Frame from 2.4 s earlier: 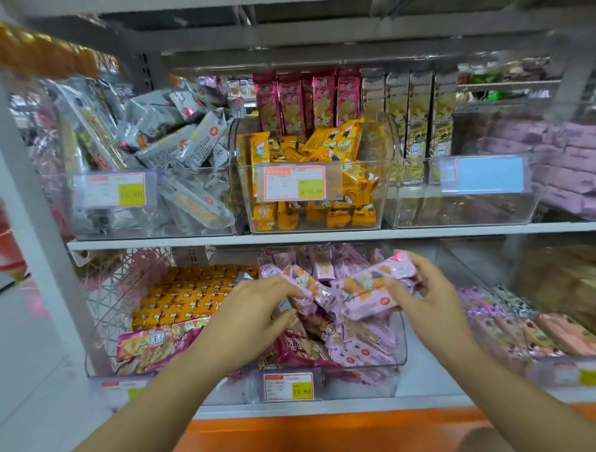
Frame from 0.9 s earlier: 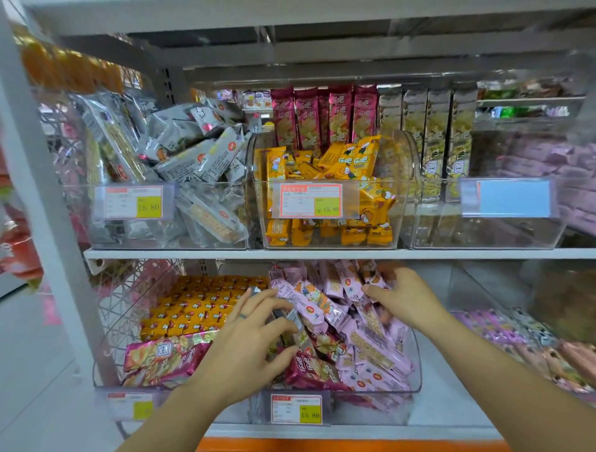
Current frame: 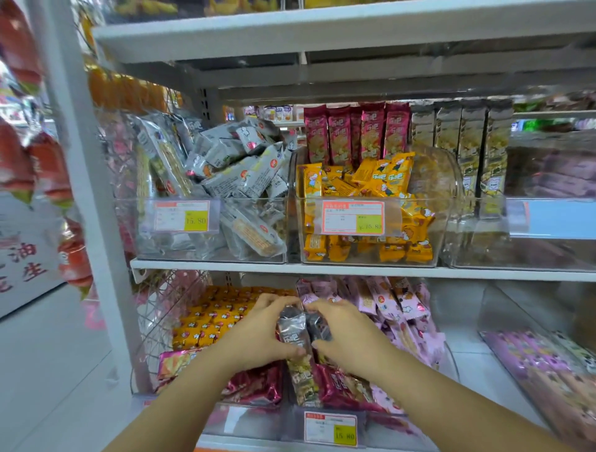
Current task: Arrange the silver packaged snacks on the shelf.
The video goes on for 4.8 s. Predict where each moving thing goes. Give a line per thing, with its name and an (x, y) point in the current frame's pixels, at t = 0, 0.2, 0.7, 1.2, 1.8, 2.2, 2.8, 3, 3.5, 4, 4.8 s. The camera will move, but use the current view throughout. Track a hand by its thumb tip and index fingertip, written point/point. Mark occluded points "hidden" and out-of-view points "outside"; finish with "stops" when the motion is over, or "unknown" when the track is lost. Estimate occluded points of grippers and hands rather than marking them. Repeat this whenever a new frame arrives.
small bunch of long silver snack packs: (302, 349) (302, 350) (300, 343) (302, 333) (383, 273) outside outside outside outside (592, 160) (592, 160)
left hand: (307, 349)/(303, 294) (307, 353)/(305, 307) (312, 338)/(305, 296) (317, 326)/(317, 280) (420, 289)/(443, 202) unknown
right hand: (311, 335)/(302, 296) (314, 329)/(301, 304) (315, 311)/(305, 303) (327, 293)/(317, 276) (431, 226)/(425, 192) unknown

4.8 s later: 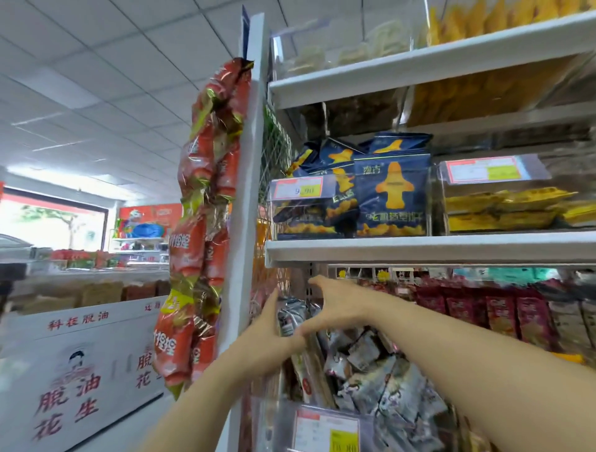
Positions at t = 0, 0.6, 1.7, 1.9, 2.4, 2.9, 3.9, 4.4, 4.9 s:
large bunch of long silver snack packs: (303, 349) (303, 350) (305, 293) (305, 295) (381, 252) outside outside outside outside
left hand: (308, 335)/(277, 282) (321, 343)/(269, 271) (311, 285)/(287, 208) (308, 290)/(283, 206) (378, 261)/(348, 120) outside outside outside outside
right hand: (291, 330)/(304, 273) (304, 328)/(293, 289) (309, 254)/(304, 224) (310, 252)/(306, 218) (403, 190)/(403, 139) outside outside outside outside

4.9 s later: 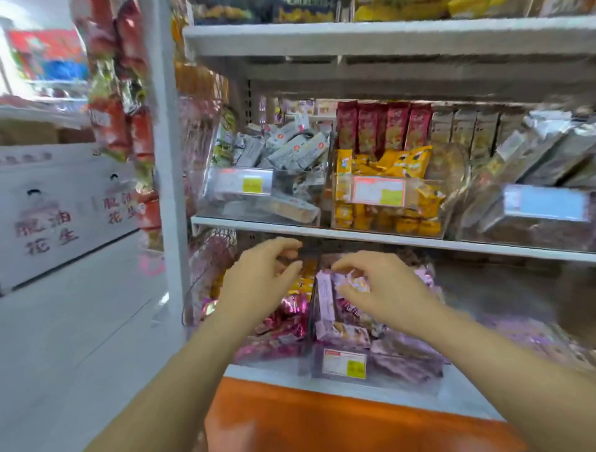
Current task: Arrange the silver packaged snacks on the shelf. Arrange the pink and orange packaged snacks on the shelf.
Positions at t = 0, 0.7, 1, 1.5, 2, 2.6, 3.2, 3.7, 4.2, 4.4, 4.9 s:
bunch of long magenta snack packs: (279, 317) (253, 313) (266, 315) (250, 301) (253, 279) (361, 181) (517, 45) (458, 72) (415, 97) (416, 111) (423, 111)
left hand: (300, 261)/(302, 244) (258, 328)/(260, 296) (270, 332)/(274, 301) (253, 310)/(249, 289) (260, 284)/(255, 264) (368, 209)/(367, 172) (497, 100)/outside (423, 97)/(443, 55) (389, 107)/(414, 76) (398, 117)/(417, 90) (413, 111)/(431, 85)
right hand: (335, 282)/(327, 266) (275, 334)/(265, 290) (278, 329)/(264, 292) (260, 315)/(259, 283) (263, 293)/(264, 276) (346, 219)/(349, 155) (475, 107)/(503, 48) (442, 103)/(465, 80) (428, 106)/(440, 91) (433, 121)/(456, 93) (443, 117)/(442, 109)

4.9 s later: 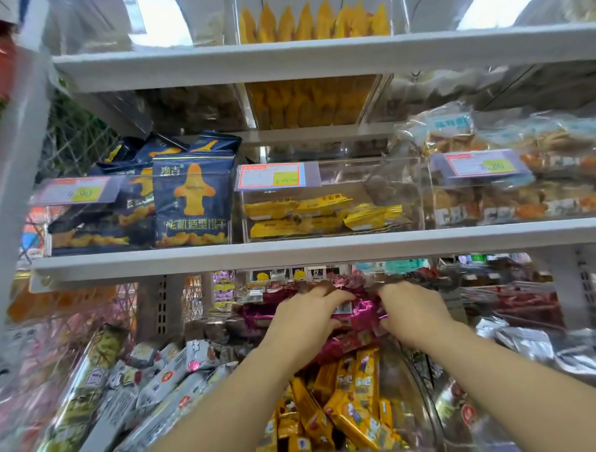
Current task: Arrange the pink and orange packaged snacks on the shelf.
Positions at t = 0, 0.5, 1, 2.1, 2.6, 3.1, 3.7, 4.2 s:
bunch of long magenta snack packs: (354, 317) (337, 328) (327, 324) (317, 362) stops
bunch of orange snack packets: (343, 412) (343, 412) (343, 412) (343, 412) (310, 410) (325, 398) (333, 380) (304, 345)
left hand: (343, 312)/(355, 281) (325, 316)/(337, 301) (307, 399)/(320, 374) (289, 428)/(313, 382) (291, 425)/(317, 382) (299, 424)/(323, 355) (317, 392)/(325, 331) (288, 359)/(299, 297)
right hand: (379, 313)/(376, 302) (348, 333)/(344, 301) (375, 295)/(352, 272) (328, 423)/(310, 376) (321, 419)/(338, 401) (318, 370)/(311, 366) (327, 331)/(324, 333) (305, 289)/(301, 294)

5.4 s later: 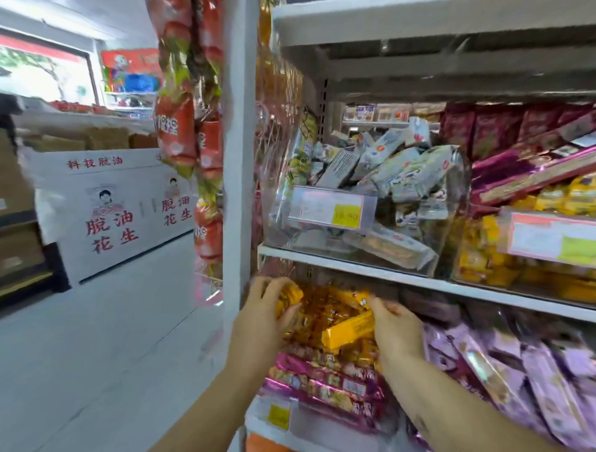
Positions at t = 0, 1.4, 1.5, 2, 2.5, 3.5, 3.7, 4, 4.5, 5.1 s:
bunch of orange snack packets: (335, 317) (357, 326) (361, 332) (361, 332) (361, 332) (361, 332) (361, 332) (361, 332) (361, 332) hidden
handful of orange snack packets: (563, 198) (563, 198) (563, 198) (563, 198) (550, 208) (558, 201) (577, 172) outside (428, 294) (318, 316)
left hand: (297, 303)/(293, 284) (355, 305)/(369, 286) (387, 288)/(404, 274) (523, 210)/(516, 202) (511, 214)/(511, 202) unknown
right hand: (371, 295)/(367, 301) (375, 334)/(360, 308) (403, 330)/(386, 308) outside (592, 207)/(511, 185) (583, 211)/(506, 176) outside/(529, 150) outside/(586, 71) (454, 392)/(410, 251) (343, 327)/(320, 272)

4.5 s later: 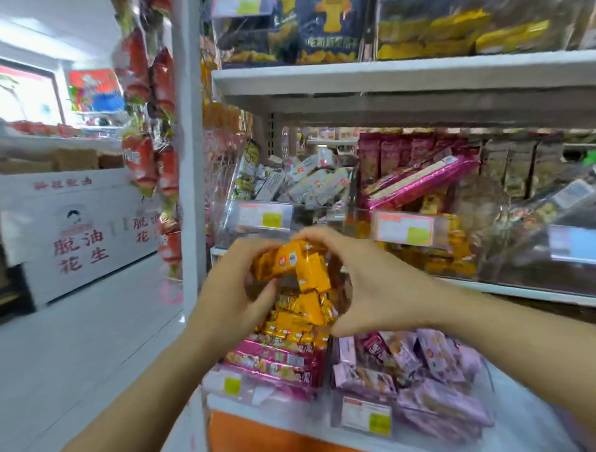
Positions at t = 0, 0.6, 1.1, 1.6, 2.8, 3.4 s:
bunch of long magenta snack packs: (419, 180) (419, 180) (419, 180) (419, 180) (420, 178) (410, 169)
handful of orange snack packets: (296, 264) (262, 305) (254, 303) (297, 303) hidden hidden
left hand: (278, 275)/(285, 245) (241, 322)/(245, 307) (241, 315)/(242, 295) (297, 262)/(308, 248) (427, 177)/(439, 156) (419, 164)/(431, 148)
right hand: (313, 323)/(291, 239) (283, 313)/(263, 270) (288, 302)/(265, 287) (318, 290)/(299, 277) (472, 182)/(455, 166) (452, 171)/(434, 155)

